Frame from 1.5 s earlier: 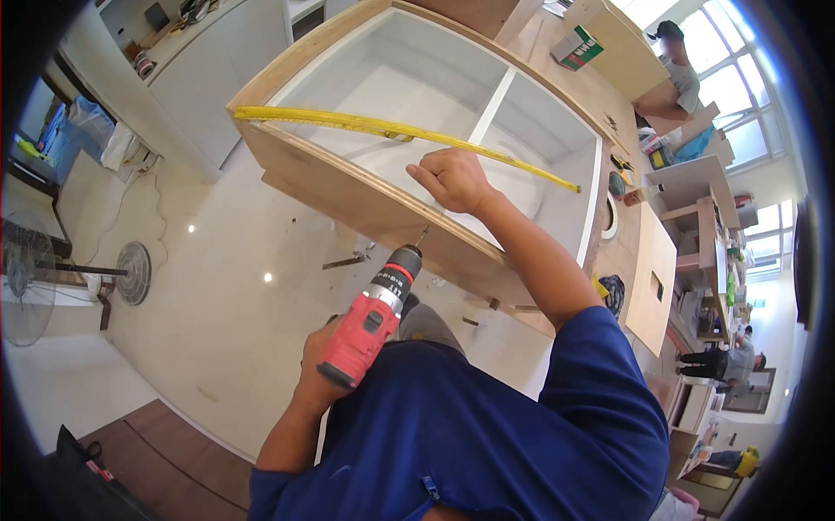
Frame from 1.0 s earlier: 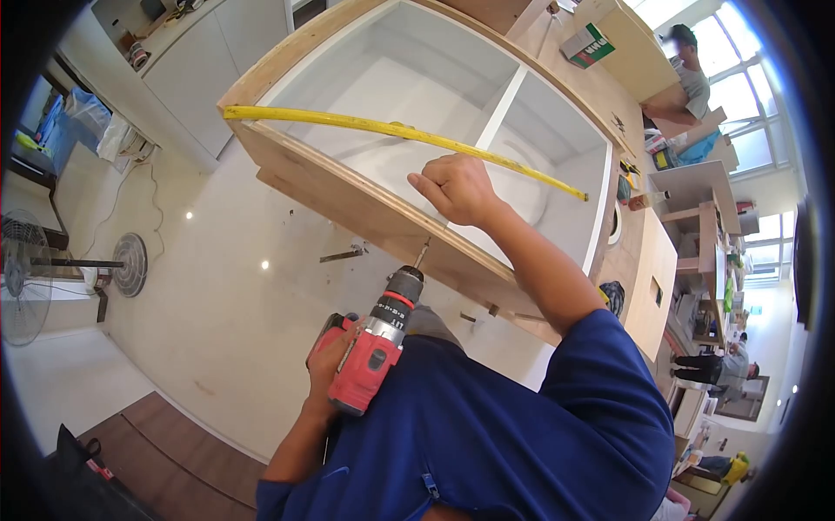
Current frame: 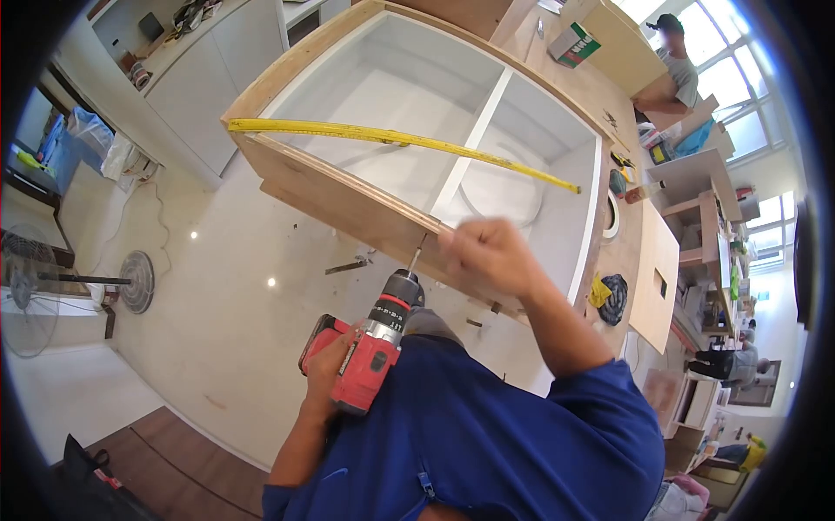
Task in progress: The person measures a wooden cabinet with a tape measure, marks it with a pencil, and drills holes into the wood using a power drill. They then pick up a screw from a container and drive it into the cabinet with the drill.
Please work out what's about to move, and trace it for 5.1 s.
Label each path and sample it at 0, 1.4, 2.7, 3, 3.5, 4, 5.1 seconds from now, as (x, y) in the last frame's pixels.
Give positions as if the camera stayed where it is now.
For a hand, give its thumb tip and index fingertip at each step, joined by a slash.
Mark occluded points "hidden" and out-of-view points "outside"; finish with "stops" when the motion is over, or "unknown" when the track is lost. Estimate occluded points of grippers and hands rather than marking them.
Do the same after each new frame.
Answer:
left hand: (376, 361)/(361, 319) (372, 356)/(358, 338) (369, 364)/(365, 354) (370, 365)/(364, 353) (372, 365)/(366, 351) (374, 360)/(370, 351) (375, 358)/(366, 341)
right hand: (442, 232)/(446, 251) (418, 245)/(409, 246) (417, 248)/(408, 251) (418, 247)/(408, 249) (421, 247)/(408, 248) (421, 247)/(407, 246) (426, 152)/(439, 177)

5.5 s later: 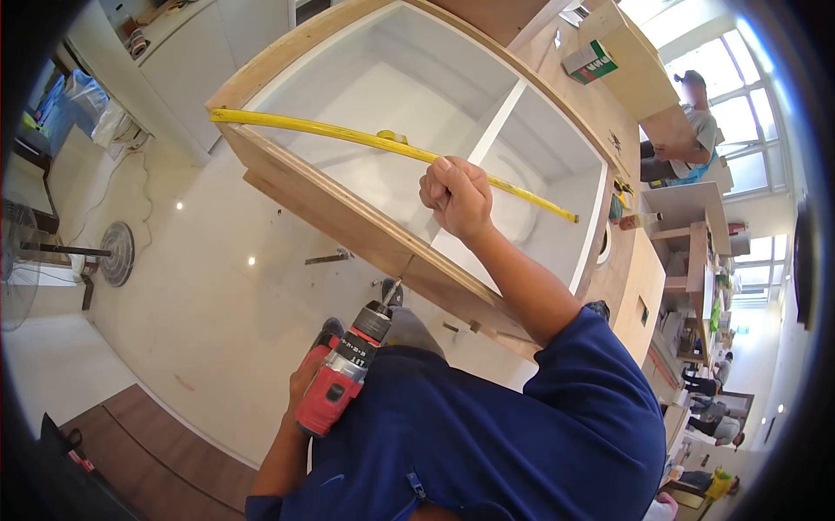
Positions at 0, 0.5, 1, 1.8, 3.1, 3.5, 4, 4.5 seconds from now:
red cordless drill: (339, 378) (339, 378) (342, 374) (347, 364) (300, 382) (294, 378) (292, 383) (296, 384)
white edging strip: hidden hidden hidden hidden (474, 218) (461, 282) (440, 264) (439, 263)
left hand: (349, 380)/(340, 361) (351, 380)/(341, 361) (352, 374)/(342, 350) (357, 370)/(349, 350) (316, 387)/(313, 380) (307, 391)/(303, 380) (296, 400)/(296, 391) (301, 399)/(305, 387)
right hand: (442, 161)/(443, 193) (446, 158)/(449, 191) (446, 157)/(450, 192) (446, 156)/(447, 190) (484, 224)/(483, 220) (462, 298)/(463, 265) (442, 275)/(444, 258) (437, 272)/(436, 255)

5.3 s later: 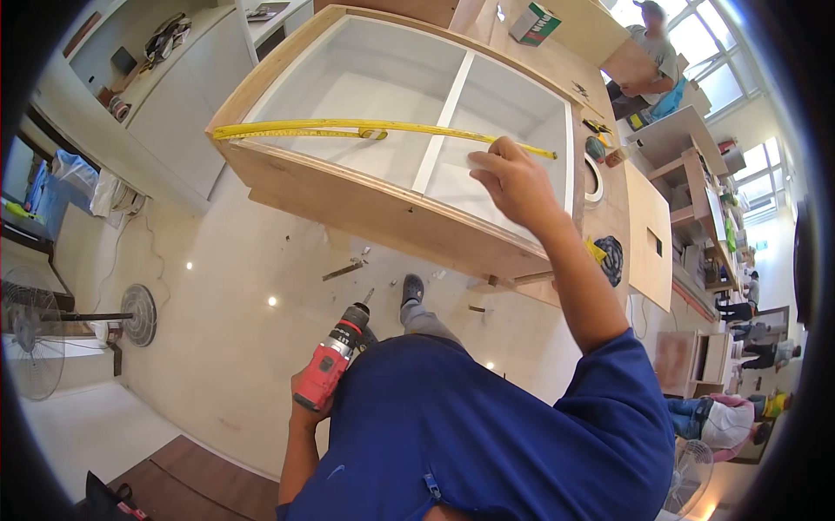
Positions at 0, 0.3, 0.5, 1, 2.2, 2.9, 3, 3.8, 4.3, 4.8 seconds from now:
red cordless drill: (327, 362) (330, 358) (334, 361) (330, 362) (329, 368) (356, 363) (356, 365) (359, 349) (374, 347) (387, 329)
left hand: (336, 378)/(338, 366) (342, 370)/(342, 360) (344, 371)/(343, 361) (343, 371)/(337, 361) (341, 372)/(332, 362) (355, 370)/(348, 360) (358, 372)/(351, 363) (363, 355)/(354, 345) (395, 350)/(384, 340) (410, 326)/(395, 317)
right hand: (477, 180)/(470, 168) (446, 157)/(449, 157) (382, 107)/(387, 113) (373, 146)/(386, 156) (423, 183)/(414, 177) (405, 166)/(403, 162) (384, 139)/(388, 142) (369, 153)/(380, 158) (375, 154)/(383, 157) (374, 159)/(393, 165)

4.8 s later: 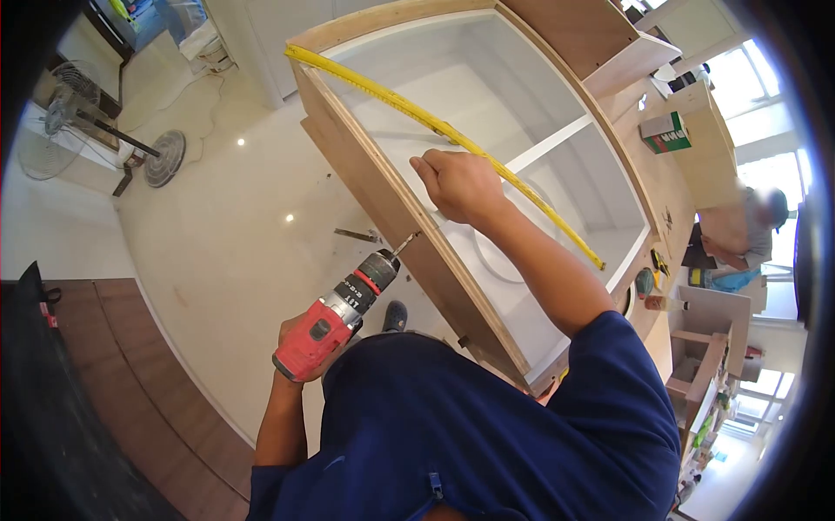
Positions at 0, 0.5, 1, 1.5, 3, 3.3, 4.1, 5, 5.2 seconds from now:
red cordless drill: (325, 326) (324, 317) (327, 329) (324, 314) (269, 323) (278, 328) (313, 370) (268, 344) (271, 336)
left hand: (348, 337)/(339, 321) (335, 328)/(334, 309) (326, 319)/(323, 298) (321, 307)/(323, 289) (279, 340)/(279, 328) (285, 348)/(286, 341) (314, 394)/(311, 385) (273, 364)/(275, 354) (275, 357)/(278, 350)
right hand: (416, 162)/(434, 178) (420, 158)/(440, 177) (424, 158)/(443, 178) (422, 159)/(440, 177) (417, 241)/(425, 220) (431, 289)/(440, 268) (543, 382)/(545, 379) (495, 419)/(501, 419) (498, 424)/(503, 423)

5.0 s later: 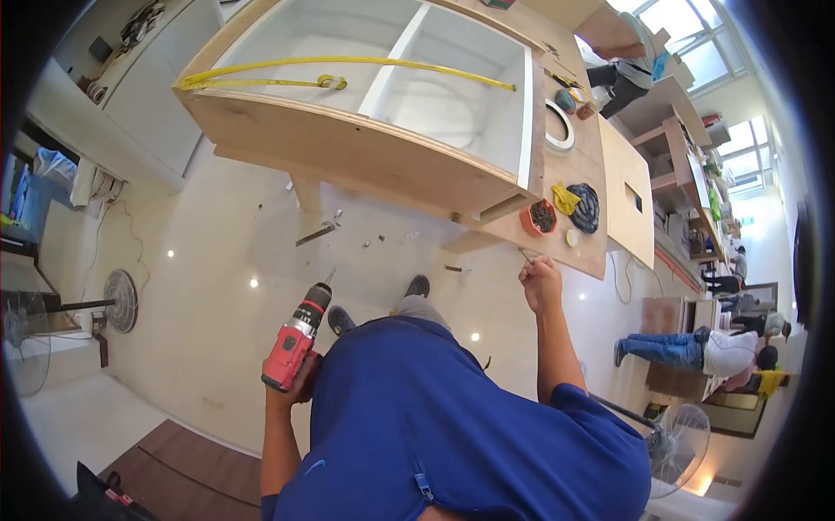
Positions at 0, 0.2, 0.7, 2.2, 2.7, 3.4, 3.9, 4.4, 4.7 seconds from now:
red cordless drill: (294, 345) (291, 337) (325, 331) (333, 327) (328, 296) (319, 305) (311, 298) (302, 290) (303, 291)
dark screw: (524, 255) (533, 260) (558, 229) hidden (348, 215) (348, 218) (343, 189) hidden hidden
left hand: (311, 359)/(306, 349) (308, 354)/(307, 345) (348, 346)/(347, 344) (347, 340)/(341, 326) (336, 312)/(327, 303) (336, 315)/(332, 306) (330, 304)/(321, 294) (311, 285)/(304, 276) (310, 284)/(304, 267)
right hand: (532, 265)/(537, 261) (538, 269)/(541, 265) (557, 231)/(557, 226) (495, 228)/(492, 224) (345, 201)/(344, 203) (349, 211)/(347, 209) (341, 193)/(338, 193) unknown

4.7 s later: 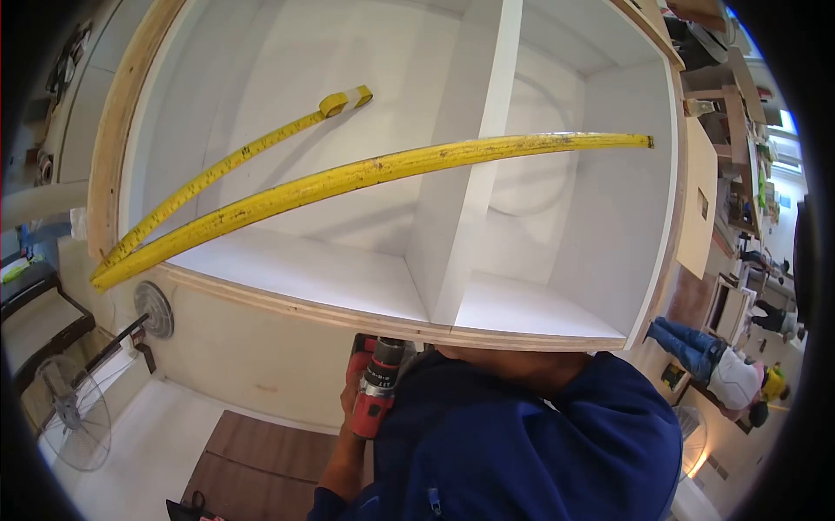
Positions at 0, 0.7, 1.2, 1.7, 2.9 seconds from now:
left hand: (379, 383)/(368, 362) (387, 383)/(372, 362) (385, 383)/(374, 368) (389, 386)/(372, 369) (391, 380)/(387, 373)

